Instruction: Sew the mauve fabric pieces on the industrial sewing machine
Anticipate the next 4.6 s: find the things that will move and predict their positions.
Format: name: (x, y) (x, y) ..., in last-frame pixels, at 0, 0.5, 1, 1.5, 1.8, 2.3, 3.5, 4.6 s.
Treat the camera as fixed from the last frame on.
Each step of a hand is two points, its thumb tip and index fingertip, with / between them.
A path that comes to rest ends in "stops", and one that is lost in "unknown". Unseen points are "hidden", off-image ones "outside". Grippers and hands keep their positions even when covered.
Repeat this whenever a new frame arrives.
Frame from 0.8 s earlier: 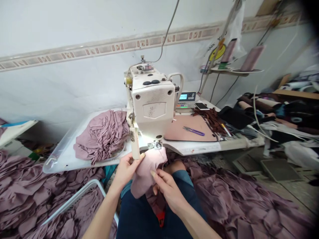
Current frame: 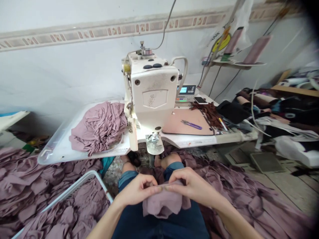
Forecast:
mauve fabric piece: (163, 202) (161, 182) (162, 168) (164, 155) (163, 158) (166, 164) hidden hidden
mauve fabric piece: hidden hidden hidden hidden hidden (91, 135) (157, 191) (154, 170)
left hand: (163, 190)/(157, 195) (150, 169)/(155, 169) (149, 152)/(149, 159) (150, 138)/(143, 142) (138, 142)/(138, 141) (98, 130)/(97, 131) (151, 189)/(151, 186) (146, 159)/(151, 165)
right hand: (166, 185)/(168, 190) (168, 167)/(170, 173) (169, 149)/(171, 154) (172, 138)/(172, 142) (181, 153)/(184, 164) (183, 161)/(182, 169) (149, 191)/(154, 191) (162, 158)/(163, 166)

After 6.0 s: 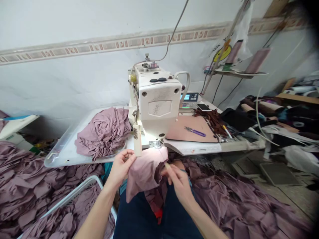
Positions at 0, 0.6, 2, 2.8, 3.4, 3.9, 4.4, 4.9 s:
mauve fabric piece: (146, 171) (160, 193) (161, 177) (165, 170) (168, 171) hidden hidden hidden
mauve fabric piece: hidden hidden hidden hidden (99, 128) (137, 187) (156, 204) (169, 214)
left hand: (138, 155)/(136, 156) (151, 177)/(147, 180) (152, 157)/(150, 164) (129, 144)/(130, 144) (105, 129)/(104, 130) (141, 167)/(134, 170) (149, 186)/(145, 189) (164, 203)/(159, 206)
right hand: (167, 167)/(163, 177) (160, 192)/(165, 200) (169, 156)/(170, 162) (181, 168)/(183, 181) (184, 175)/(188, 187) (184, 186)/(184, 189) (151, 202)/(157, 202) (166, 208)/(169, 212)

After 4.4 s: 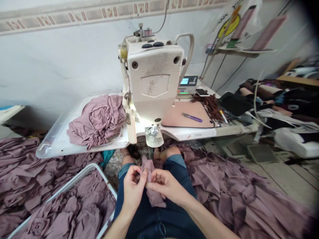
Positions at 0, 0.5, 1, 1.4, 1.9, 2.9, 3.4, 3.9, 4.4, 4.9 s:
mauve fabric piece: (153, 186) (164, 195) (158, 175) (157, 162) (158, 152) (148, 149) (161, 181) (161, 181) (157, 162) (157, 156)
left hand: (145, 170)/(141, 174) (160, 185)/(155, 188) (150, 164)/(154, 165) (147, 149)/(150, 154) (148, 134)/(142, 138) (141, 137)/(136, 145) (153, 175)/(153, 168) (155, 171)/(156, 167) (149, 150)/(151, 155) (147, 137)/(141, 139)
right hand: (147, 185)/(154, 185) (161, 190)/(165, 192) (162, 163)/(163, 170) (161, 147)/(163, 153) (163, 134)/(165, 141) (149, 156)/(145, 158) (157, 189)/(162, 197) (165, 168)/(168, 175) (164, 149)/(164, 155) (164, 136)/(164, 142)

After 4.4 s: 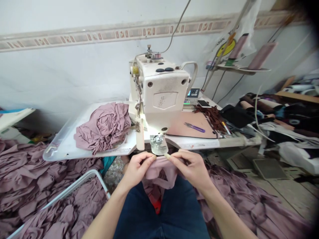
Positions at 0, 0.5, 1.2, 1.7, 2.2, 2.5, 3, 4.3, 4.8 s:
mauve fabric piece: (161, 170) (162, 163) (167, 166) (166, 167) hidden hidden hidden hidden hidden
mauve fabric piece: hidden hidden hidden (97, 135) (92, 126) (138, 171) (141, 194) (162, 177) (159, 166)
left hand: (154, 157)/(156, 162) (153, 144)/(147, 146) (132, 142)/(132, 142) (104, 130)/(99, 132) (92, 131)/(89, 131) (134, 159)/(130, 155) (147, 174)/(148, 176) (153, 163)/(157, 167) (152, 144)/(148, 152)
right hand: (169, 157)/(168, 163) (169, 144)/(169, 150) (180, 165)/(182, 177) (176, 171)/(180, 184) (210, 173)/(213, 172) (149, 188)/(147, 175) (146, 195)/(145, 192) (168, 163)/(168, 170) (167, 144)/(169, 150)

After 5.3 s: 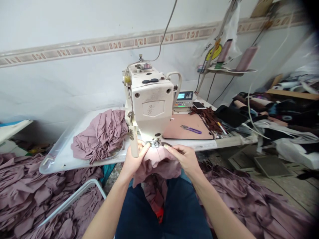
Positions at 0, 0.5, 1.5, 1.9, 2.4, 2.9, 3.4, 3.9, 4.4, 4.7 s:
mauve fabric piece: (158, 165) (141, 174) (168, 207) (163, 190) (162, 173) (164, 163) (171, 176) (178, 178) hidden hidden
mauve fabric piece: hidden hidden hidden hidden hidden hidden hidden (88, 138) (148, 185) (156, 185)
left hand: (149, 144)/(145, 149) (140, 154)/(136, 159) (159, 194)/(156, 200) (151, 175)/(155, 178) (150, 156)/(146, 161) (152, 145)/(145, 149) (102, 143)/(101, 141) (93, 137)/(91, 135) (146, 177)/(146, 173) (153, 187)/(152, 183)
right hand: (167, 147)/(169, 154) (155, 173)/(152, 179) (168, 193)/(170, 200) (168, 175)/(169, 182) (168, 155)/(169, 160) (170, 146)/(169, 149) (189, 169)/(186, 177) (194, 175)/(194, 181) (162, 199)/(164, 192) (151, 190)/(156, 198)

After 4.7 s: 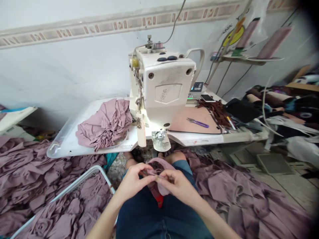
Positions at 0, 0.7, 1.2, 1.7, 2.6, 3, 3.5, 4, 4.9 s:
mauve fabric piece: (159, 174) (166, 175) (164, 163) (166, 153) (150, 158) (171, 187) (169, 204) (166, 176) (169, 154)
left hand: (156, 176)/(155, 172) (155, 166)/(159, 168) (154, 149)/(155, 158) (156, 136)/(150, 139) (146, 141)/(142, 146) (160, 176)/(152, 180) (168, 188)/(162, 197) (156, 164)/(160, 164) (156, 137)/(149, 140)
right hand: (155, 178)/(159, 186) (171, 166)/(173, 172) (173, 147)/(173, 151) (175, 136)/(175, 140) (155, 163)/(155, 170) (169, 180)/(178, 185) (170, 195)/(167, 190) (173, 164)/(175, 171) (176, 137)/(176, 141)

